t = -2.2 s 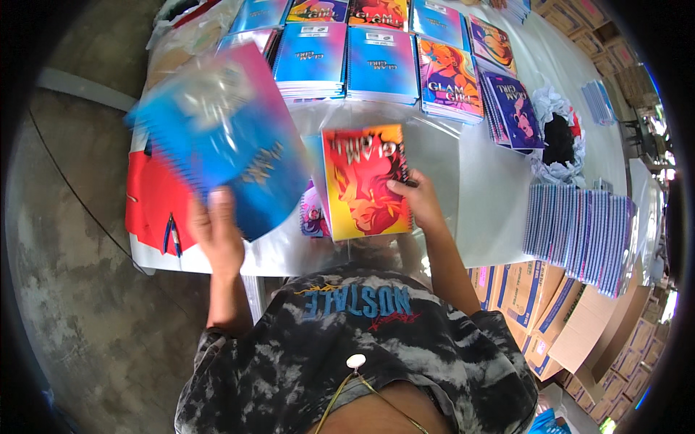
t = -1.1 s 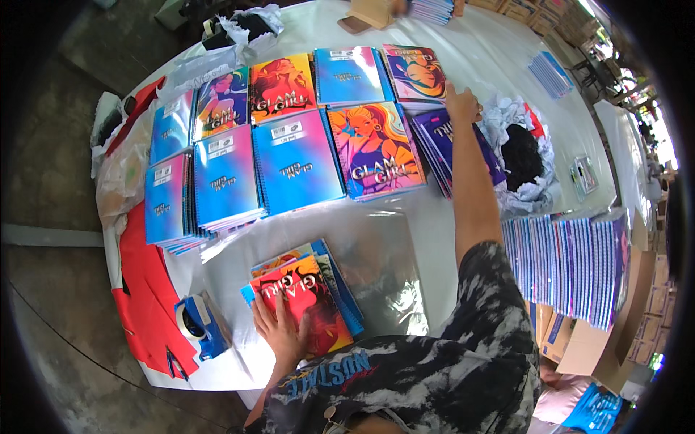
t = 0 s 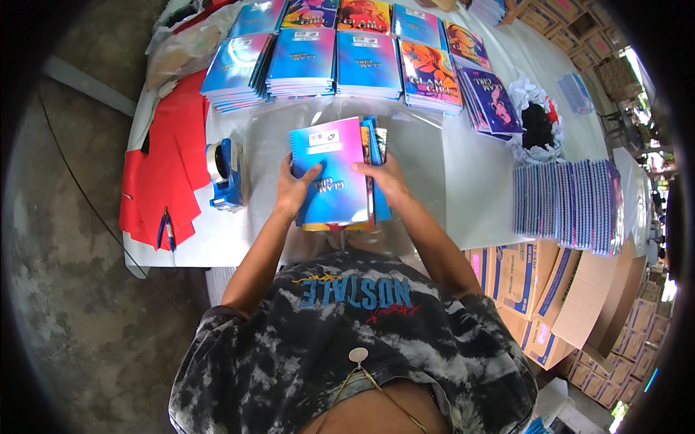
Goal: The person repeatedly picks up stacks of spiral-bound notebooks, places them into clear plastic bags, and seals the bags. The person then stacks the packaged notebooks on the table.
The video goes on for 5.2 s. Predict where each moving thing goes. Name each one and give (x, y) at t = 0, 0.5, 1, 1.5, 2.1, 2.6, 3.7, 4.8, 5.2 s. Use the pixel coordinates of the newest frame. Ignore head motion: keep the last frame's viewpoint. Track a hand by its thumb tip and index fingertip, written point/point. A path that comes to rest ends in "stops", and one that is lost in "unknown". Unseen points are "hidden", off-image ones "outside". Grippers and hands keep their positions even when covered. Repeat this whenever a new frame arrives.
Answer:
stack of spiral notebooks: (337, 174) (353, 180) (356, 184) (344, 163) stops
clear plastic wrapping: (364, 179) (364, 179) (364, 179) (364, 179) (355, 189) (350, 186) (355, 189) (347, 183) (354, 189)
left hand: (319, 168)/(293, 155) (340, 207)/(308, 150) (336, 217)/(317, 176) (317, 166)/(311, 192) (282, 162)/(262, 150) (259, 155)/(255, 159) (285, 180)/(282, 186) (334, 106)/(331, 96) (340, 128)/(332, 106)
right hand: (355, 166)/(360, 152) (366, 216)/(390, 157) (364, 210)/(381, 172) (359, 167)/(370, 182) (428, 186)/(436, 178) (434, 179)/(437, 180) (424, 169)/(420, 176) (340, 175)/(346, 174) (353, 172)/(354, 170)

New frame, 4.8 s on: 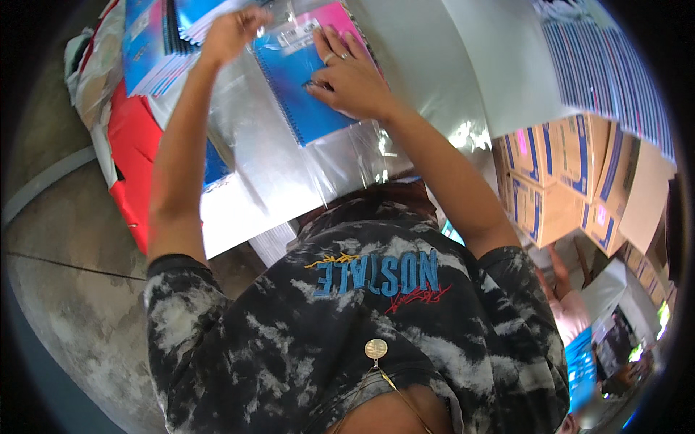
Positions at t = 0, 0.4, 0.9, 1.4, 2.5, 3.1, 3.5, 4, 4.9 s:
stack of spiral notebooks: (315, 76) (315, 76) (315, 76) (315, 76) (330, 74) (287, 79) (298, 71) (305, 75) (293, 75)
clear plastic wrapping: (320, 98) (332, 100) (363, 112) (341, 98) (332, 90) (293, 116) (301, 105) (288, 117) (291, 114)
left hand: (265, 14)/(257, 6) (287, 34)/(264, 16) (322, 60)/(310, 33) (340, 156)/(331, 127) (296, 86)/(267, 92) (251, 119)/(232, 88) (286, 114)/(263, 95) (218, 97)/(194, 65) (230, 150)/(211, 140)
right hand: (310, 88)/(320, 83) (328, 76)/(331, 71) (332, 75)/(334, 70) (326, 90)/(347, 89) (335, 90)/(290, 30) (315, 87)/(322, 16) (322, 38)/(334, 5) (317, 98)/(283, 79) (315, 84)/(318, 89)

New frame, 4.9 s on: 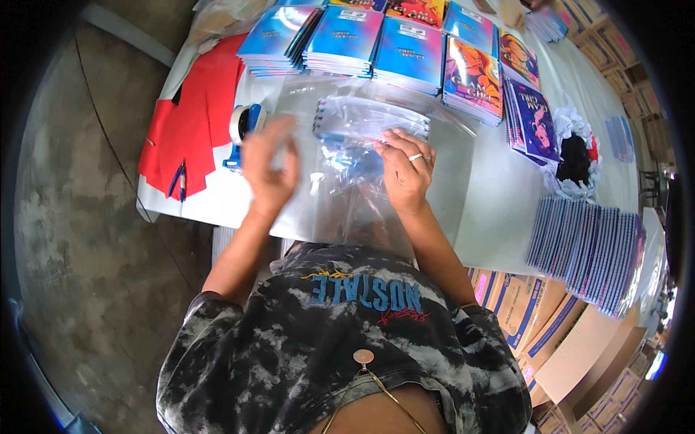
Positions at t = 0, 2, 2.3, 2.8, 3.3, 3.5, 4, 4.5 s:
stack of spiral notebooks: (371, 130) (391, 127) (384, 128) (371, 132) (368, 129) (363, 128) (371, 131) (356, 137)
clear plastic wrapping: (364, 150) (369, 145) (374, 139) (368, 146) (367, 145) (372, 135) (364, 152) (361, 126)
left hand: (290, 143)/(290, 123) (401, 77)/(375, 41) (371, 135)/(387, 118) (239, 150)/(244, 159) (216, 131)/(230, 138) (358, 136)/(360, 161) (397, 205)/(396, 211) (342, 103)/(330, 82)
right hand: (379, 146)/(381, 150) (387, 145)/(380, 117) (390, 139)/(400, 124) (387, 145)/(387, 148) (386, 144)/(386, 149) (382, 147)/(379, 144) (344, 130)/(352, 88) (384, 114)/(396, 104)

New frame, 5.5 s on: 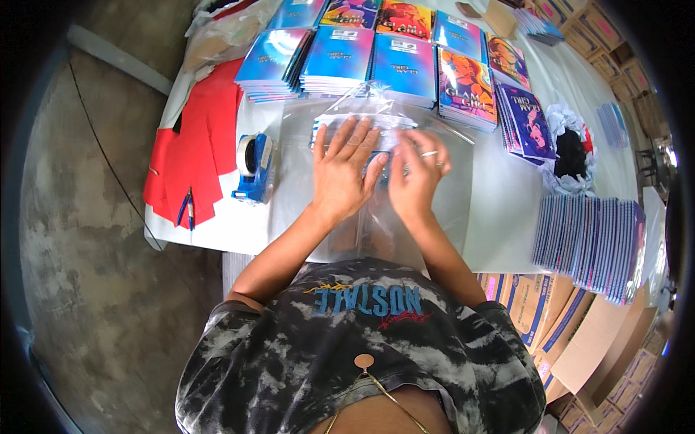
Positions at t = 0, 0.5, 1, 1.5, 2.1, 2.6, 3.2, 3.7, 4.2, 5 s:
stack of spiral notebooks: (364, 143) (360, 142) (363, 142) (358, 149) (358, 145) (354, 147) (654, 244) (637, 246) stops
clear plastic wrapping: (364, 132) (354, 134) (360, 147) (363, 150) (362, 149) (351, 150) (654, 241) (645, 243) stops
purple spiral notebook with blue back: (527, 123) (527, 123) (527, 123) (527, 123) (527, 123) (527, 123) (527, 123) (517, 108) (522, 182) (365, 142)
orange illustrated spiral notebook: (467, 85) (467, 85) (467, 85) (467, 85) (467, 85) (467, 85) (467, 85) (467, 85) (445, 74) (336, 157)
left hand: (377, 154)/(372, 129) (288, 19)/(311, 24) (351, 185)/(358, 182) (232, 188)/(245, 196) (366, 169)/(362, 191) (335, 182)/(320, 157) (637, 206)/(662, 196) (537, 145)/(544, 117) (469, 108)/(470, 86) (345, 203)/(348, 175)
right hand: (394, 154)/(401, 132) (358, 166)/(351, 142) (377, 159)/(373, 159) (376, 161)/(379, 173) (375, 161)/(369, 152) (364, 152)/(363, 118) (634, 300)/(656, 305) (570, 251)/(585, 240) (521, 204)/(520, 203) (393, 137)/(406, 122)

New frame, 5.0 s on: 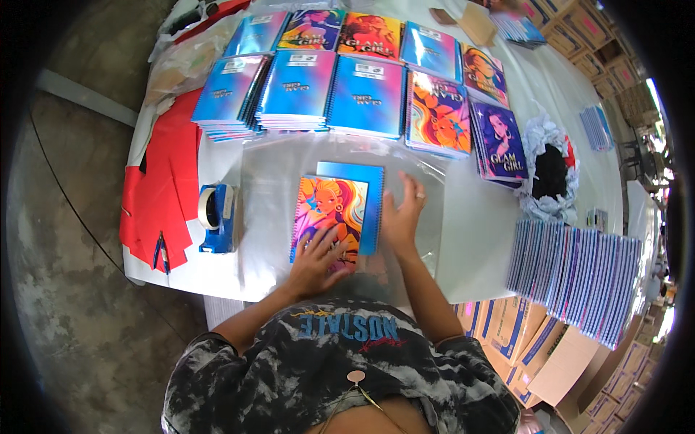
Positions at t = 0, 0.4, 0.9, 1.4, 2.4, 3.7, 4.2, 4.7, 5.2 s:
stack of spiral notebooks: (337, 217) (325, 216) (325, 216) (332, 216) (333, 218) (332, 220) (326, 229) (326, 229) (326, 218)
orange illustrated spiral notebook: (329, 220) (315, 216) (315, 216) hidden hidden hidden hidden hidden hidden
blue-backed spiral notebook: (367, 95) (370, 93) (363, 174) (345, 215) hidden hidden hidden hidden hidden
blue-backed spiral notebook: (298, 86) (302, 81) (303, 132) (308, 212) hidden hidden hidden hidden hidden
blue-backed spiral notebook: (229, 88) (229, 88) (223, 85) (265, 195) (337, 216) hidden hidden hidden hidden
blue-backed spiral notebook: (256, 34) (256, 34) hidden hidden (265, 29) (284, 203) hidden hidden hidden
red and yellow spiral notebook: (370, 36) (370, 36) (370, 36) (370, 36) (378, 35) (336, 212) (321, 223) hidden hidden
purple and green spiral notebook: (312, 30) (312, 30) (312, 30) (312, 30) (312, 30) (312, 30) (318, 25) (318, 198) hidden
purple and pink spiral notebook with blue back: (431, 50) (431, 50) (431, 50) (431, 50) (431, 50) (431, 50) (436, 49) (415, 97) (336, 205)
left hand: (341, 260)/(342, 233) (293, 79)/(266, 75) (210, 88)/(198, 88) (253, 199)/(241, 195) (259, 26)/(233, 22) (282, 165)/(302, 151) (317, 32)/(283, 28) (287, 193)/(281, 200) (311, 236)/(276, 207)
right hand: (387, 189)/(401, 171) (335, 106)/(368, 79) (388, 197)/(392, 163) (373, 223)/(376, 209) (347, 45)/(369, 30) (374, 212)/(356, 203) (418, 53)/(429, 50) (434, 134)/(435, 123) (465, 129)/(467, 129)

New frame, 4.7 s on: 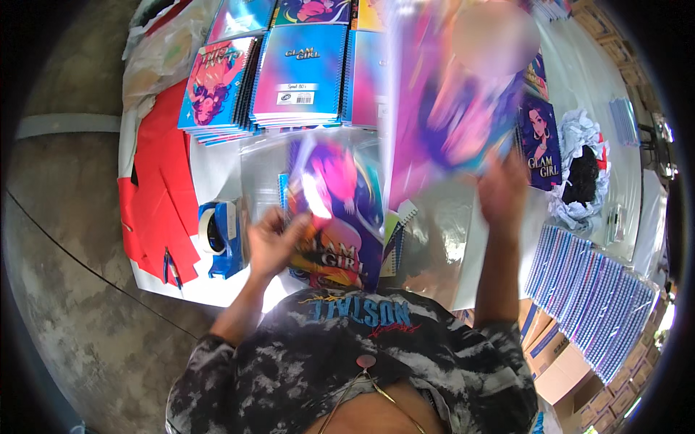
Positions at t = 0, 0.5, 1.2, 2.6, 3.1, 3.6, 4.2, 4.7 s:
stack of spiral notebooks: (342, 233) (341, 216) (336, 231) (363, 256) (362, 249) (366, 245) (353, 260) (365, 264)
purple and pink spiral notebook with blue back: (456, 98) (354, 211) hidden hidden hidden hidden hidden hidden
orange spiral notebook with blue back: (529, 62) (529, 62) (352, 199) hidden hidden hidden hidden hidden
left hand: (298, 211)/(291, 218) (327, 247)/(286, 217) (258, 231)/(277, 209) (309, 342)/(297, 232) (349, 309)/(303, 242) (348, 322)/(303, 247) (318, 330)/(303, 258) (327, 271)/(323, 256)
right hand: (477, 150)/(477, 133) (504, 131)/(506, 129) (446, 175)/(453, 147) (386, 315)/(422, 245) (379, 305)/(435, 264) (373, 305)/(410, 275) (369, 330)/(402, 262) (382, 268)/(389, 252)

